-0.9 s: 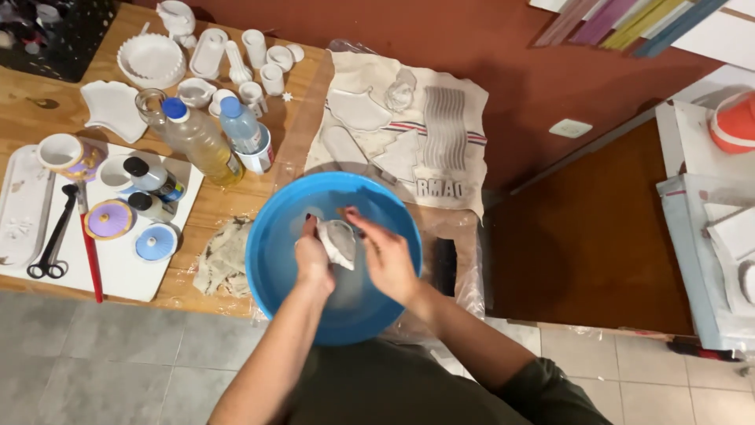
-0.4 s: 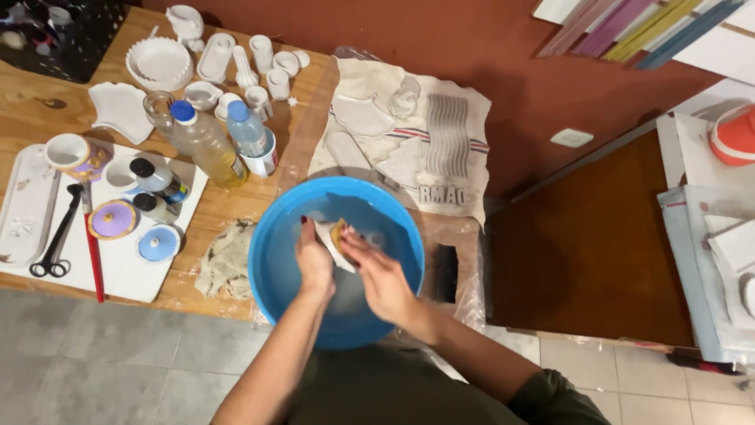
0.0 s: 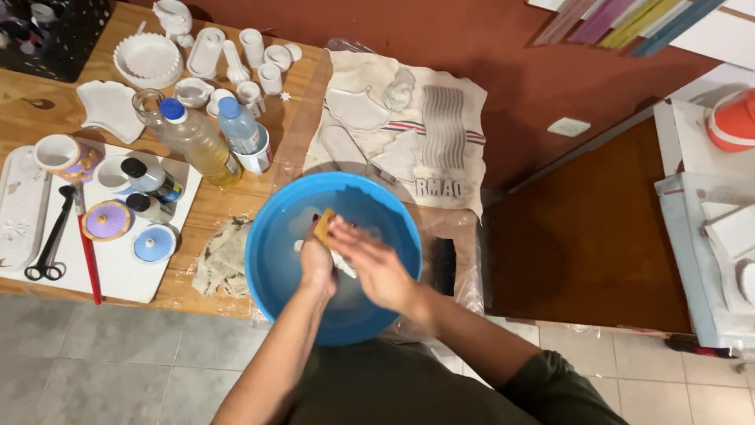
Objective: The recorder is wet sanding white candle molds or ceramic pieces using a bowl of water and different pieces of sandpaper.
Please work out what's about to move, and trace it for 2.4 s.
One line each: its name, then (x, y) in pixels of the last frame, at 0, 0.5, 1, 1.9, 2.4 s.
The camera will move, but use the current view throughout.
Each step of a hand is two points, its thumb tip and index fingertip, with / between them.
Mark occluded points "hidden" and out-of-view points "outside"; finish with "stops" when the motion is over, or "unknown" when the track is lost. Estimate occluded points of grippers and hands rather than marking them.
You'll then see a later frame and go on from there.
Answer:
yellow sandpaper piece: (324, 226) (329, 222) (333, 228) (347, 243) (329, 254)
left hand: (318, 220)/(337, 215) (314, 219)/(337, 214) (311, 215)/(334, 215) (312, 215)/(333, 219) (332, 227)/(350, 230)
right hand: (360, 257)/(337, 242) (362, 262)/(335, 244) (361, 266)/(337, 251) (380, 268)/(353, 254) (361, 277)/(340, 267)

